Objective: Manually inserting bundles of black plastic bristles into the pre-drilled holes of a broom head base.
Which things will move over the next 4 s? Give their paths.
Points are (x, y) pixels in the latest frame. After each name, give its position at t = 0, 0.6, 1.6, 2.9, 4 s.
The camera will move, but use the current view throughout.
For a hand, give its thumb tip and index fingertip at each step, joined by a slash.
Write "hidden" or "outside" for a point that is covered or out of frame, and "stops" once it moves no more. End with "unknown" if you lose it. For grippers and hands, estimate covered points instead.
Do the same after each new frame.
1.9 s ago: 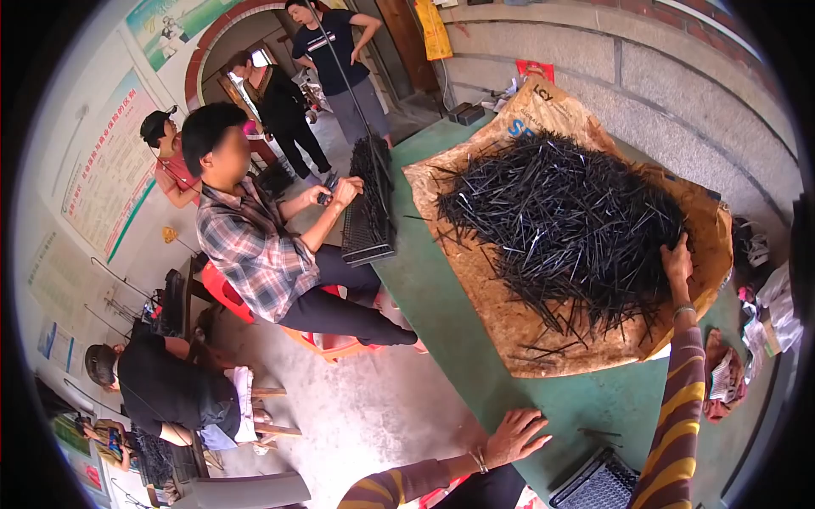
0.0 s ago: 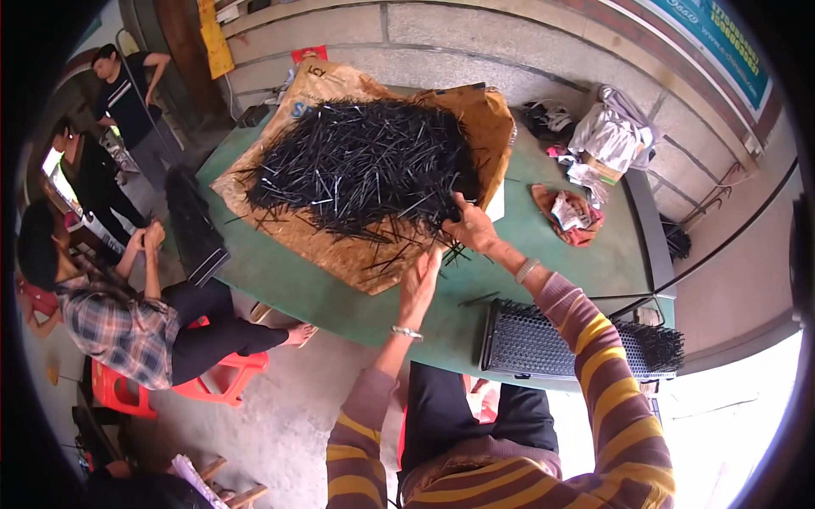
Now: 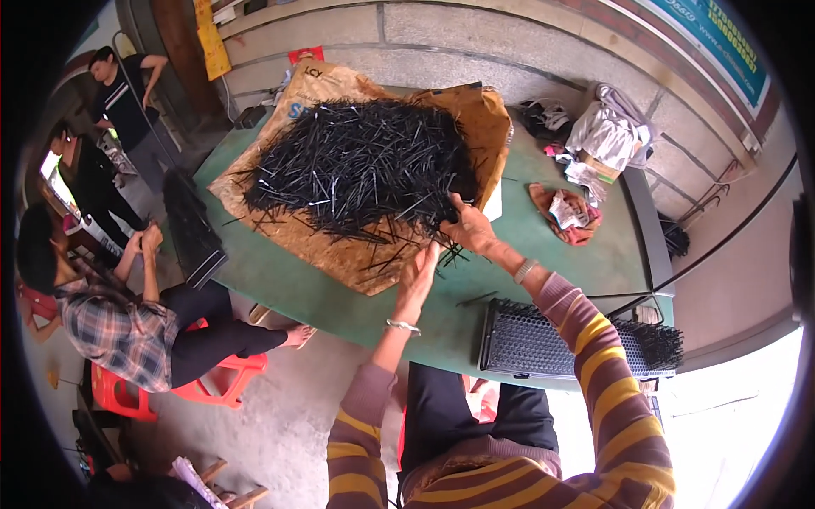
bundle of black plastic bristles: hidden (422, 230) (422, 241) (423, 231) (423, 246)
left hand: (430, 245)/(434, 258) (396, 225)/(396, 234) (403, 220)/(412, 225) (395, 204)/(405, 204) (412, 217)/(424, 212)
right hand: (441, 226)/(451, 194) (439, 237)/(443, 203) (424, 261)/(426, 208) (439, 253)/(448, 236) (432, 235)/(429, 215)

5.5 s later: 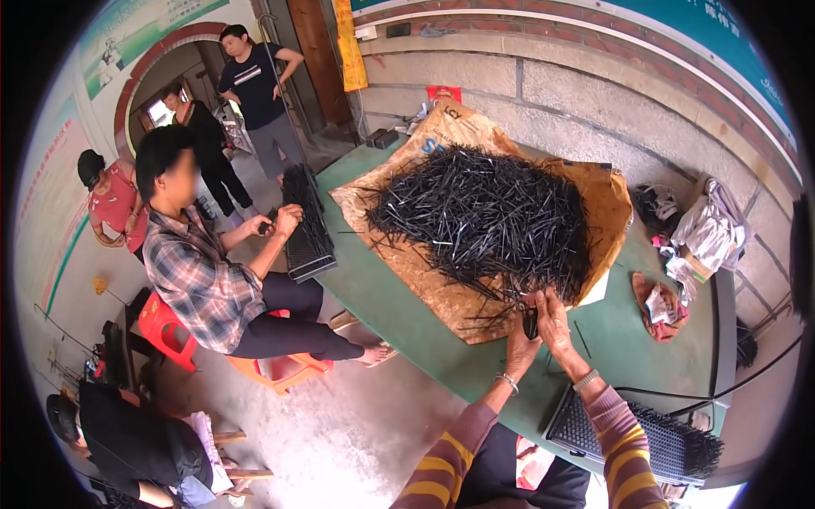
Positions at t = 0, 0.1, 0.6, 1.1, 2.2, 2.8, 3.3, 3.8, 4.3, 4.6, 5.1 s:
bundle of black plastic bristles: (530, 322) (535, 319) (531, 321) (528, 331) (481, 327) (496, 331) (510, 337) (529, 328) (521, 318) (530, 319) (522, 321)
left hand: (544, 325)/(533, 311) (545, 327)/(539, 321) (539, 305)/(538, 300) (544, 330)/(524, 305) (491, 307)/(490, 313) (510, 310)/(507, 317) (517, 316)/(518, 322) (525, 297)/(539, 301) (524, 293)/(525, 298) (532, 290)/(534, 294) (523, 292)/(527, 294)
right hand: (539, 290)/(533, 296) (549, 273)/(541, 281) (532, 294)/(536, 289) (528, 303)/(520, 307) (550, 349)/(553, 342) (517, 301)/(542, 305) (520, 308)/(535, 303) (536, 316)/(544, 314) (547, 302)/(541, 291) (540, 289)/(533, 283) (539, 302)/(538, 306)

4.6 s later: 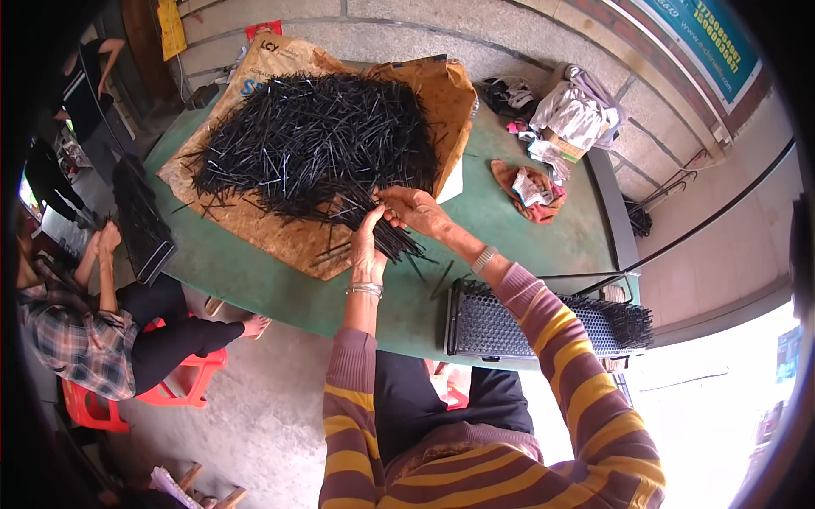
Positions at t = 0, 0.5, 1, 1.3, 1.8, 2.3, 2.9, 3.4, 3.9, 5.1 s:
bundle of black plastic bristles: (387, 235) (380, 239) (377, 239) (377, 260) (380, 267) (377, 262) (380, 282) (381, 290) (455, 310) (533, 381)
left hand: (380, 204)/(383, 208) (371, 209)/(376, 210) (386, 241)/(377, 233) (398, 255)/(379, 242) (398, 264)/(381, 258) (397, 262)/(380, 253) (399, 277)/(383, 269) (389, 274)/(396, 272) (475, 321)/(478, 313) (545, 393)/(542, 393)
right hand: (389, 200)/(380, 196) (391, 214)/(392, 219) (356, 252)/(369, 212) (370, 235)/(369, 223) (375, 221)/(364, 225) (373, 230)/(369, 228) (379, 249)/(379, 240) (420, 272)/(411, 254) (473, 302)/(468, 304) (576, 376)/(566, 375)

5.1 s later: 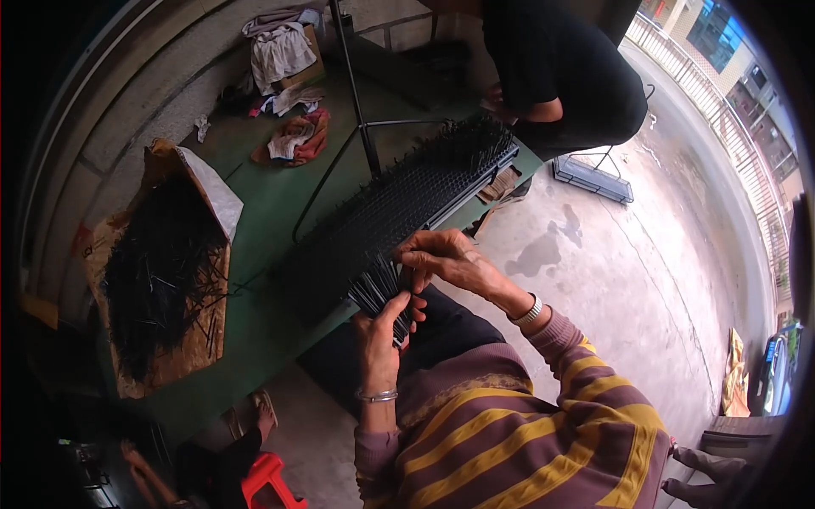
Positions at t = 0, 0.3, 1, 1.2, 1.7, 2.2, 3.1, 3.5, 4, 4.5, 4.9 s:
bundle of black plastic bristles: (382, 293) (375, 282) (394, 284) (396, 287) (397, 271) (404, 258) (411, 260) (404, 261) (409, 262) (404, 258) (402, 253)
small tuft of black bristles: hidden (423, 226) (431, 153) (430, 152) hidden hidden hidden hidden hidden hidden hidden
small tuft of black bristles: hidden hidden hidden hidden hidden hidden (428, 238) (432, 229) (432, 161) (423, 162) hidden
left hand: (403, 292)/(408, 292) (391, 269)/(399, 272) (397, 269)/(401, 266) (398, 270)/(405, 270) (409, 262)/(415, 267) (417, 251)/(424, 254) (432, 257)/(435, 257) (425, 249)/(429, 252) (420, 250)/(423, 251) (416, 248)/(423, 260) (418, 243)/(421, 256)
right hand: (407, 255)/(403, 260) (442, 199)/(437, 202) (438, 142)/(434, 137) (437, 140)/(433, 134) (423, 150)/(422, 146) (420, 163)/(419, 145) (425, 214)/(420, 221) (439, 196)/(436, 201) (437, 144)/(436, 141) (428, 153)/(423, 149) (417, 154)/(413, 151)

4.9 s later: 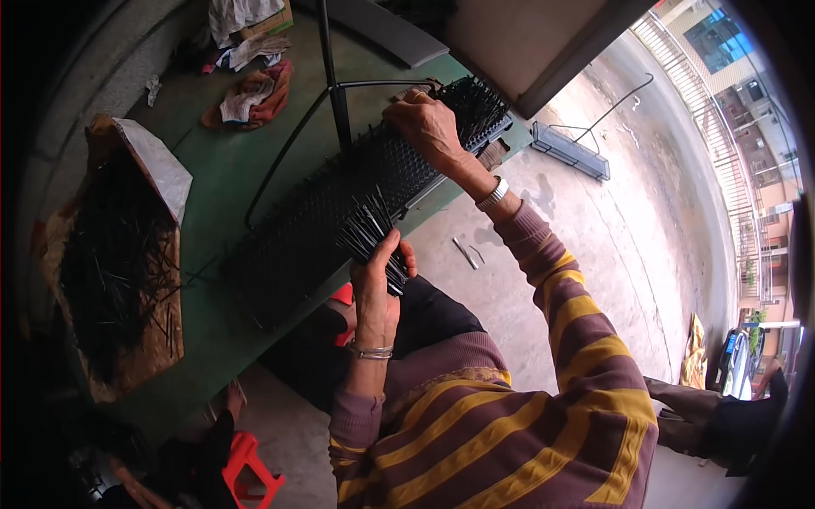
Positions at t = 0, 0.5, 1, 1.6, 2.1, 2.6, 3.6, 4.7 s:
small tuft of black bristles: hidden hidden (400, 222) (405, 226) (406, 225) (411, 128) hidden hidden
left hand: (395, 230)/(398, 246) (392, 233)/(398, 244) (399, 236)/(403, 237) (402, 232)/(405, 230) (398, 229)/(402, 228) (393, 235)/(399, 232) (389, 229)/(396, 233) (409, 231)/(415, 233)
right hand: (396, 120)/(392, 117) (389, 160)/(387, 151) (395, 201)/(400, 206) (399, 201)/(398, 205) (405, 189)/(401, 194) (419, 112)/(416, 110) (401, 130)/(391, 119) (412, 199)/(411, 206)

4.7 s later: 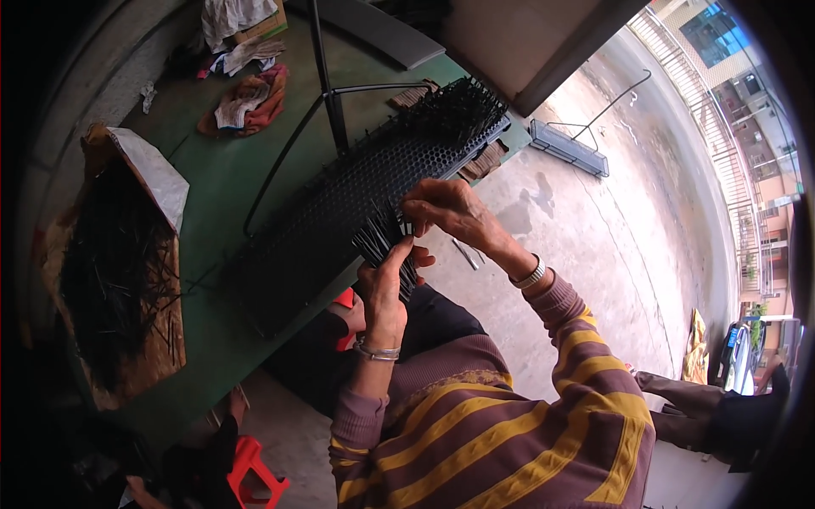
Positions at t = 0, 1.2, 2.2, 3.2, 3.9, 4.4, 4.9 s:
small tuft of black bristles: (406, 229) (429, 132) hidden hidden hidden hidden hidden
small tuft of black bristles: hidden hidden hidden (418, 214) (440, 134) (427, 122) hidden
right hand: (411, 204)/(409, 211) (439, 109)/(435, 108) (412, 125)/(406, 114) (433, 175)/(431, 173) (445, 118)/(445, 117) (429, 118)/(430, 116) (434, 123)/(431, 112)

